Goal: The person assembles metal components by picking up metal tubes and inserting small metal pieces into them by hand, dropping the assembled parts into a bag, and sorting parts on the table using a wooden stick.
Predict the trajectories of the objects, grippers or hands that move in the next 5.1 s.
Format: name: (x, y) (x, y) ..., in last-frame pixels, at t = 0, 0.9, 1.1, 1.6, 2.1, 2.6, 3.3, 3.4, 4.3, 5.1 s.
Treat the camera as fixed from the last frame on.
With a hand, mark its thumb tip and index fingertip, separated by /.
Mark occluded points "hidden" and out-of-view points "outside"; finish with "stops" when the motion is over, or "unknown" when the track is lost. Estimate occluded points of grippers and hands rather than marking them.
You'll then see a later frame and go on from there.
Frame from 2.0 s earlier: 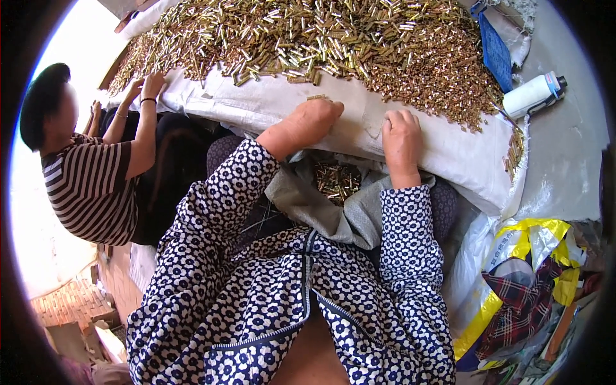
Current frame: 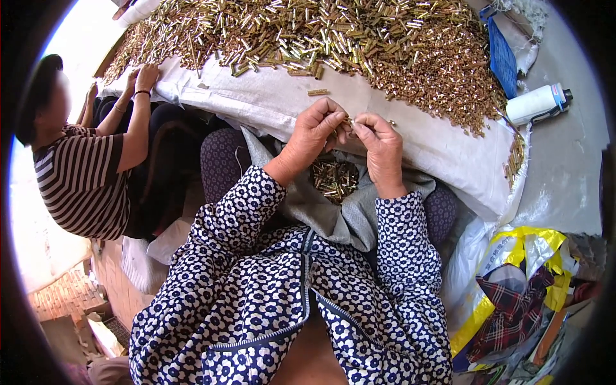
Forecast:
brass metal tube: (318, 92) (318, 92) (318, 92) (318, 92) (319, 92) (345, 117) (354, 119) (354, 119) hidden hidden
left hand: (341, 112)/(344, 118) (351, 123)/(350, 118) (356, 126)/(357, 121) (338, 119)/(340, 127) (315, 95)/(314, 90) (341, 121)/(342, 116) (343, 116)/(345, 116) (343, 116)/(345, 116) (360, 120)/(361, 119) (332, 98)/(333, 92)
right hand: (356, 126)/(354, 124) (367, 128)/(366, 122) (391, 125)/(389, 119) (390, 123)/(389, 117) (393, 125)/(390, 119) (368, 127)/(368, 121) (366, 124)/(365, 119) (366, 124)/(365, 119) (420, 125)/(428, 112) (397, 123)/(395, 118)

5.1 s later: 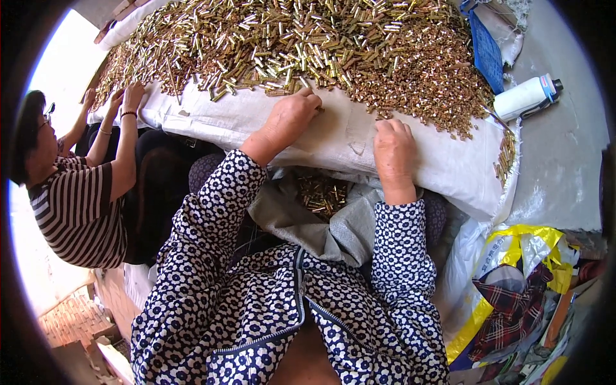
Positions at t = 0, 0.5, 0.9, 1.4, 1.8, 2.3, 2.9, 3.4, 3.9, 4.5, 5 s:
brass metal tube: (319, 108) (324, 130) (335, 138) (340, 144) (339, 150) (336, 150) (338, 148) hidden hidden hidden hidden
small metal insert: hidden (343, 136) (347, 136) (349, 145) (348, 150) (344, 149) (346, 148) hidden hidden hidden hidden
left hand: (315, 112)/(316, 106) (325, 138)/(324, 131) (333, 143)/(332, 136) (337, 149)/(336, 143) (335, 155)/(333, 148) (336, 156)/(332, 150) (337, 152)/(336, 148) (327, 188)/(332, 178) (287, 94)/(287, 92) (314, 119)/(318, 115) (315, 126)/(320, 123)
right hand: (381, 132)/(379, 127) (347, 139)/(347, 136) (351, 139)/(351, 134) (353, 145)/(353, 142) (349, 154)/(351, 153) (348, 154)/(349, 151) (350, 153)/(349, 150) (379, 145)/(382, 135) (384, 121)/(387, 114) (340, 139)/(341, 133) (337, 141)/(337, 136)

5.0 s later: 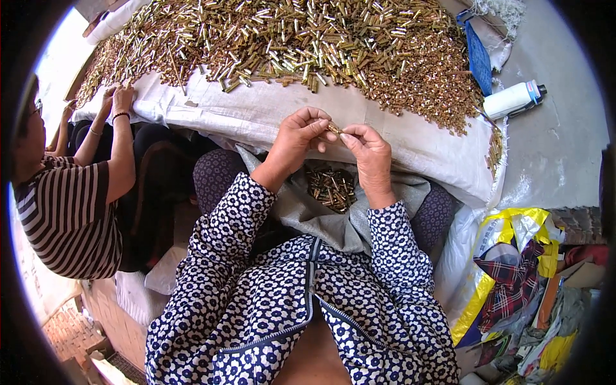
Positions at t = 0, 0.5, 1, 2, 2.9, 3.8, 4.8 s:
brass metal tube: hidden hidden hidden (326, 98) (339, 127) hidden hidden
left hand: (324, 120)/(328, 118) (328, 118)/(333, 116) (346, 136)/(348, 129) (315, 100)/(317, 97) (333, 130)/(334, 127) (345, 140)/(351, 135) (331, 106)/(330, 101)
right hand: (344, 136)/(344, 131) (349, 133)/(348, 129) (385, 128)/(388, 118) (394, 120)/(393, 114) (352, 132)/(350, 127) (378, 121)/(383, 110) (358, 125)/(357, 119)

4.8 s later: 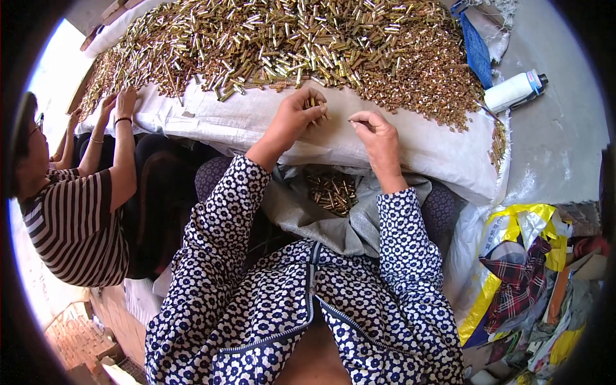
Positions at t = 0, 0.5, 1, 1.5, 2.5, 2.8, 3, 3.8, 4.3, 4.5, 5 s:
brass metal tube: (321, 112) (332, 127) (338, 130) hidden hidden hidden (322, 131) hidden hidden hidden hidden
brass metal tube: hidden hidden hidden hidden hidden hidden hidden hidden hidden (319, 87) (323, 128)
left hand: (325, 108)/(325, 103) (324, 120)/(322, 119) (333, 125)/(331, 125) (350, 134)/(346, 131) (326, 123)/(325, 122) (326, 123)/(325, 121) (320, 119)/(320, 125) (302, 82)/(295, 76) (304, 82)/(303, 81) (318, 90)/(313, 87) (322, 118)/(320, 118)
right hand: (354, 126)/(353, 120) (345, 133)/(343, 129) (347, 136)/(346, 131) (391, 115)/(392, 107) (379, 120)/(377, 115) (380, 119)/(378, 115) (379, 119)/(380, 117) (381, 125)/(382, 123) (378, 127)/(378, 122) (373, 130)/(372, 126) (342, 138)/(342, 131)

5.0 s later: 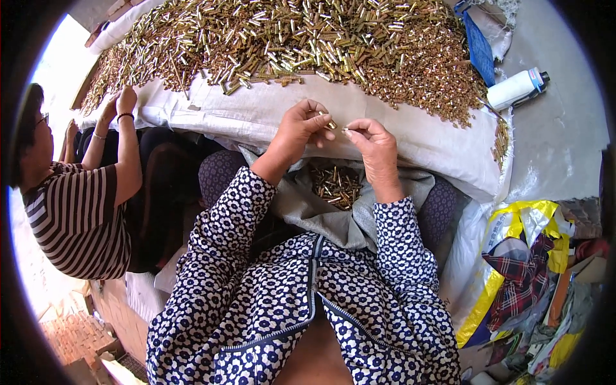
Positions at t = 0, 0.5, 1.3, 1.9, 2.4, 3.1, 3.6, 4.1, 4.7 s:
wooden stick: hidden hidden hidden hidden hidden (480, 102) (455, 46) (390, 17) (374, 32)
thin wooden stick: hidden hidden hidden hidden hidden hidden (316, 13) (263, 8) (274, 31)
left hand: (328, 113)/(326, 113) (326, 116)/(325, 118) (349, 131)/(345, 125) (330, 135)/(332, 128) (313, 115)/(310, 111) (327, 52)/(325, 37) (324, 18)/(329, 16) (258, 4)/(260, 6) (279, 31)/(278, 30)
right hand: (347, 133)/(348, 127) (344, 135)/(344, 130) (360, 136)/(360, 132) (382, 136)/(383, 130) (398, 105)/(404, 93) (457, 78)/(456, 77) (458, 38)/(444, 40) (383, 13)/(376, 19) (368, 27)/(359, 34)

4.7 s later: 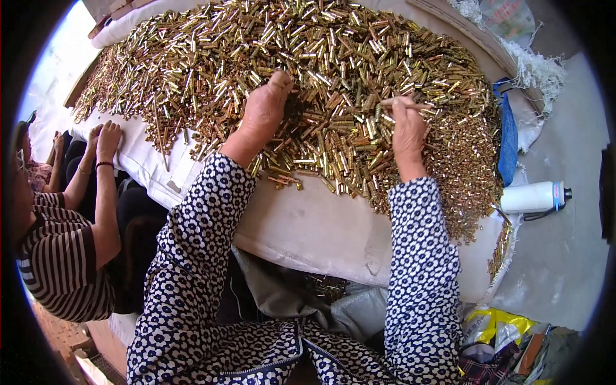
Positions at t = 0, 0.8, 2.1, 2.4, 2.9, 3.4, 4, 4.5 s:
wooden stick: (404, 105) (391, 164) (442, 156) (442, 188) (474, 198) (503, 207) (489, 177) (496, 175)
thin wooden stick: (280, 83) (254, 158) (293, 161) (279, 152) (347, 173) (261, 99) (249, 110) (259, 111)
left hand: (287, 84)/(286, 82) (266, 141)/(269, 135) (307, 155)/(311, 151) (298, 150)/(304, 147) (350, 175)/(352, 169) (265, 99)/(272, 98) (266, 107)/(263, 97) (271, 109)/(270, 108)
right hand: (399, 98)/(384, 103) (381, 152)/(370, 149) (435, 149)/(425, 150) (433, 177)/(426, 173) (374, 212)/(381, 200) (499, 198)/(495, 190) (483, 169)/(483, 159) (495, 178)/(490, 174)

